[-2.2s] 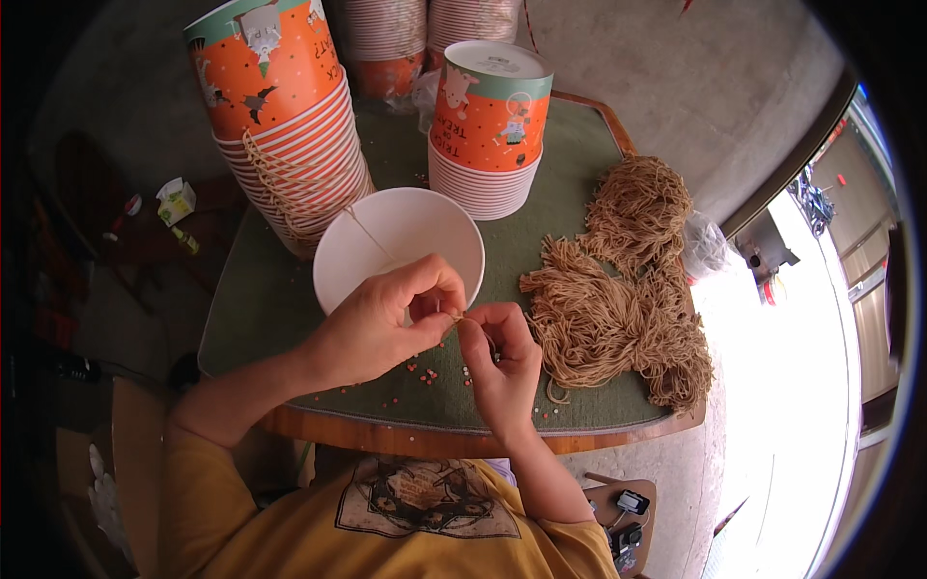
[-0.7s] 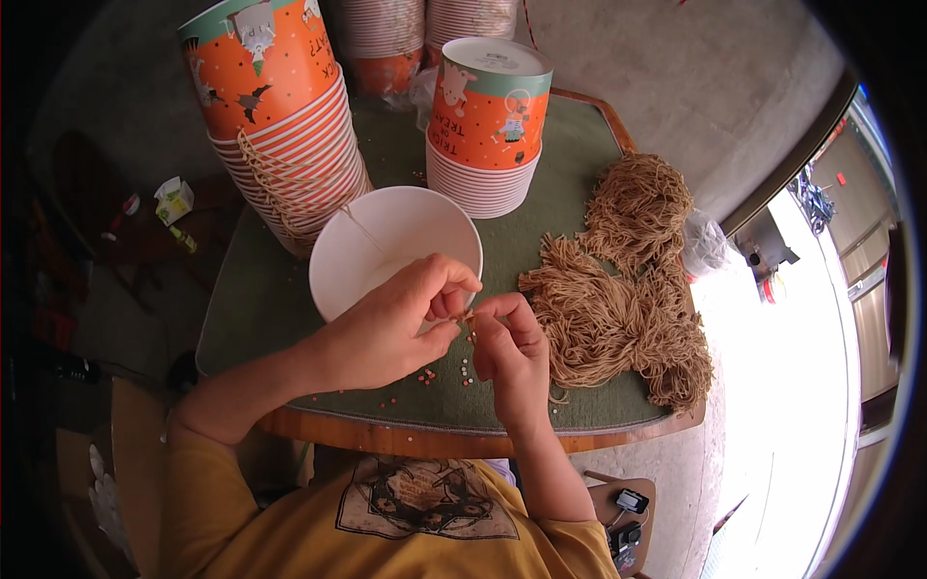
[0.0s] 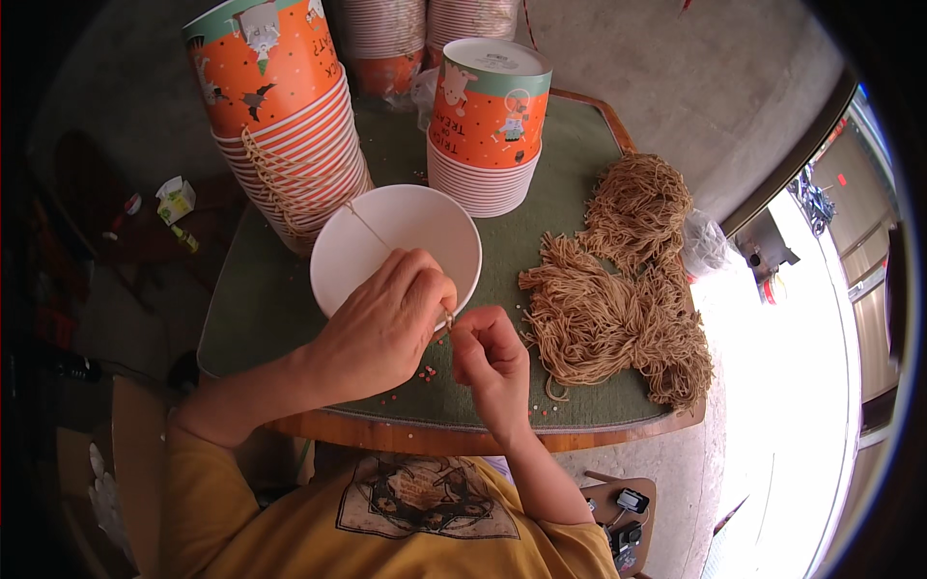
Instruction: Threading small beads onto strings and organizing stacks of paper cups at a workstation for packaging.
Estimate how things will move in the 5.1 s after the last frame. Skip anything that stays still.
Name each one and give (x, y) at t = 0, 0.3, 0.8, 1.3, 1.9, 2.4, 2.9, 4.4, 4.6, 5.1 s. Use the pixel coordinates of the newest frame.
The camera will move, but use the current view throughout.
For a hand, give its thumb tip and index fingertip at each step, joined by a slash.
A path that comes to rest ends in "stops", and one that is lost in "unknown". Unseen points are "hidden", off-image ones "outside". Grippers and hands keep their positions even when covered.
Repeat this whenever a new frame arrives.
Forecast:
orange Halloween paper bucket: (395, 255) (395, 255) (395, 255) (395, 264) (425, 243) (412, 219) outside (262, 54) stops
orange Halloween paper bucket: (491, 107) (491, 107) (491, 107) (491, 107) (491, 107) (491, 107) (491, 107) (482, 102) (493, 96) (523, 34)
tan twine string: (446, 314) (444, 316) (435, 316) (425, 320) (446, 309) hidden hidden hidden hidden hidden
left hand: (429, 320)/(441, 300) (429, 308)/(438, 299) (402, 374)/(402, 354) (417, 341)/(429, 343) (387, 302)/(396, 304) (341, 268)/(339, 180) unknown
right hand: (458, 331)/(458, 333) (446, 342)/(449, 346) (437, 377)/(444, 365) (431, 395)/(426, 380) (459, 349)/(451, 325) (534, 130)/(517, 144) outside (503, 72)/(511, 67) (520, 62)/(527, 58) (597, 22)/(603, 18)

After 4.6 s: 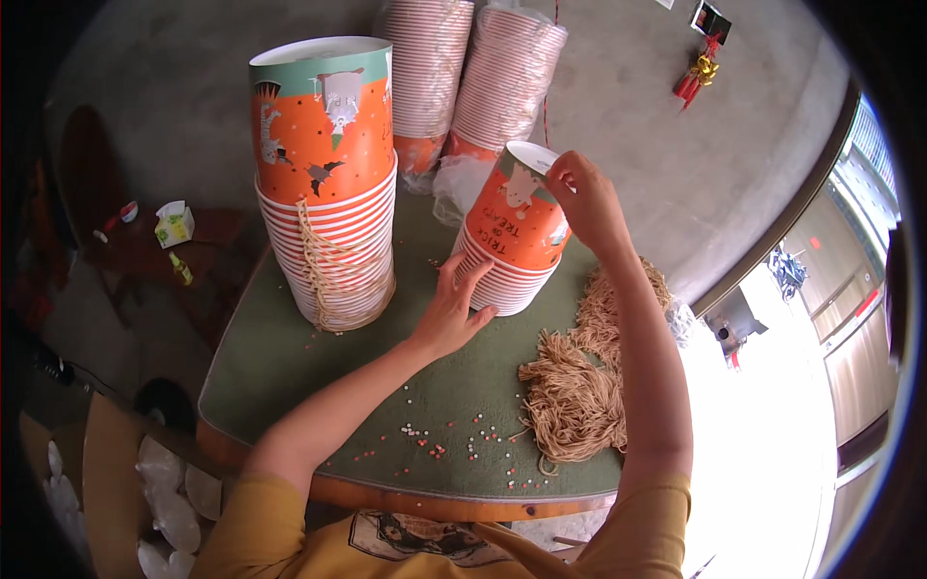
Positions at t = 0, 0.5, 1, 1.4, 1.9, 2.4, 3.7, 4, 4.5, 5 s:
orange Halloween paper bucket: (521, 207) (565, 163) (592, 284) (525, 342) (482, 359) (455, 357) stops
tan twine string: hidden hidden hidden hidden hidden hidden (512, 463) (512, 457) (504, 444) (505, 442)
left hand: (494, 311)/(489, 262) (502, 283)/(498, 239) (520, 271)/(538, 248) (473, 325)/(486, 315) (448, 349)/(461, 324) (435, 415)/(459, 407) (460, 469)/(467, 461) (444, 428)/(456, 413) (452, 418)/(470, 402) (456, 418)/(473, 400)
right hand: (551, 180)/(557, 176) (630, 164)/(634, 160) (633, 359)/(640, 358) (560, 396)/(558, 387) (536, 407)/(534, 399) (535, 413)/(538, 407) (477, 464)/(470, 449) (468, 445)/(469, 446) (470, 418)/(477, 418) (472, 412)/(473, 413)

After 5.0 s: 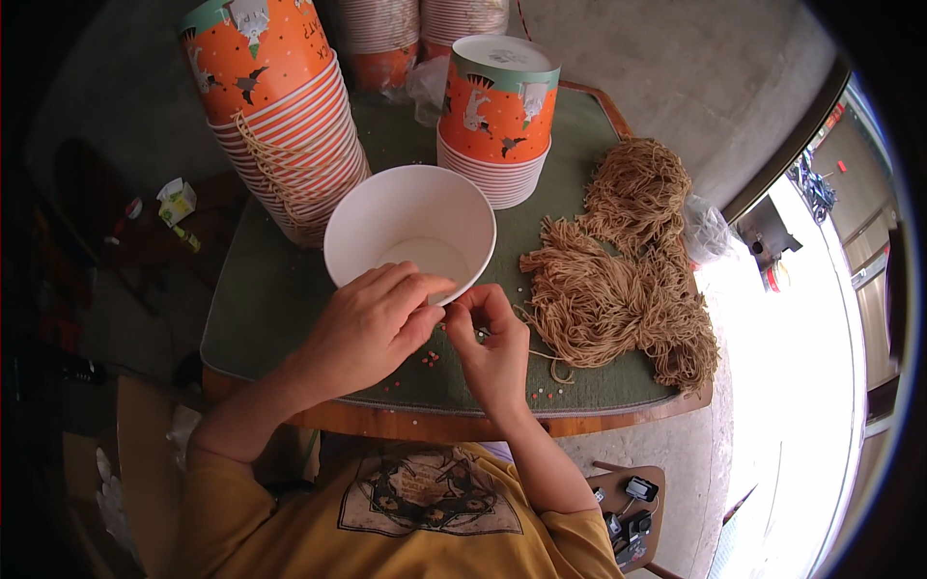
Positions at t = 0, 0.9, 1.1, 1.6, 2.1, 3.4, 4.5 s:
tan twine string: (500, 342) (447, 285) (448, 270) (448, 250) (433, 263) (487, 350) (478, 267)
left hand: (430, 312)/(445, 287) (432, 257)/(427, 255) (438, 256)/(438, 254) (455, 284)/(468, 255) (423, 249)/(430, 231) (449, 255)/(444, 262) (465, 256)/(462, 271)
right hand: (457, 309)/(460, 310) (460, 304)/(471, 285) (449, 280)/(460, 270) (458, 256)/(449, 268) (452, 276)/(452, 276) (422, 346)/(428, 339) (470, 278)/(488, 280)

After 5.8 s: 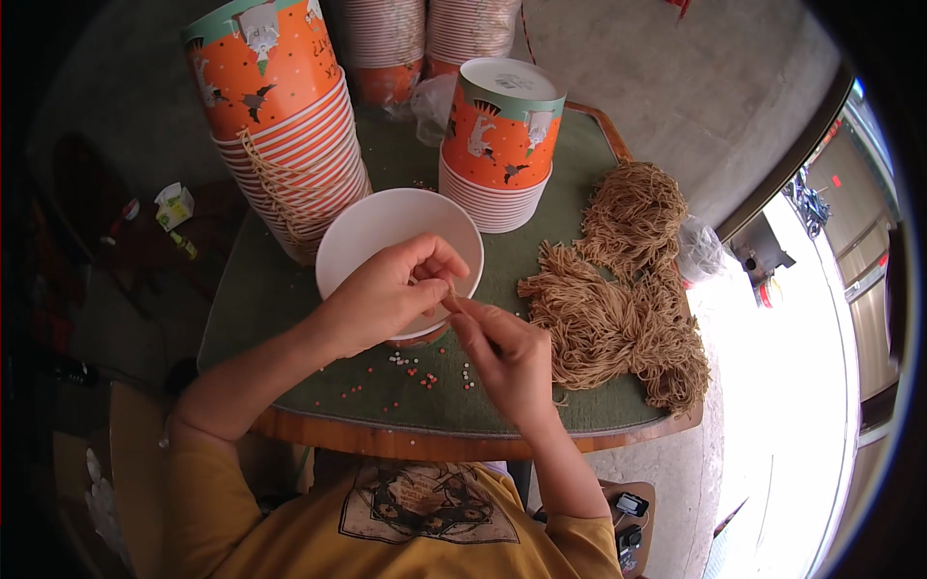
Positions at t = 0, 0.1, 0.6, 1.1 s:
tan twine string: (453, 295) (466, 295) (469, 294) (474, 303)
right hand: (463, 318)/(458, 302) (491, 307)/(479, 296) (463, 307)/(475, 302) (461, 305)/(467, 311)

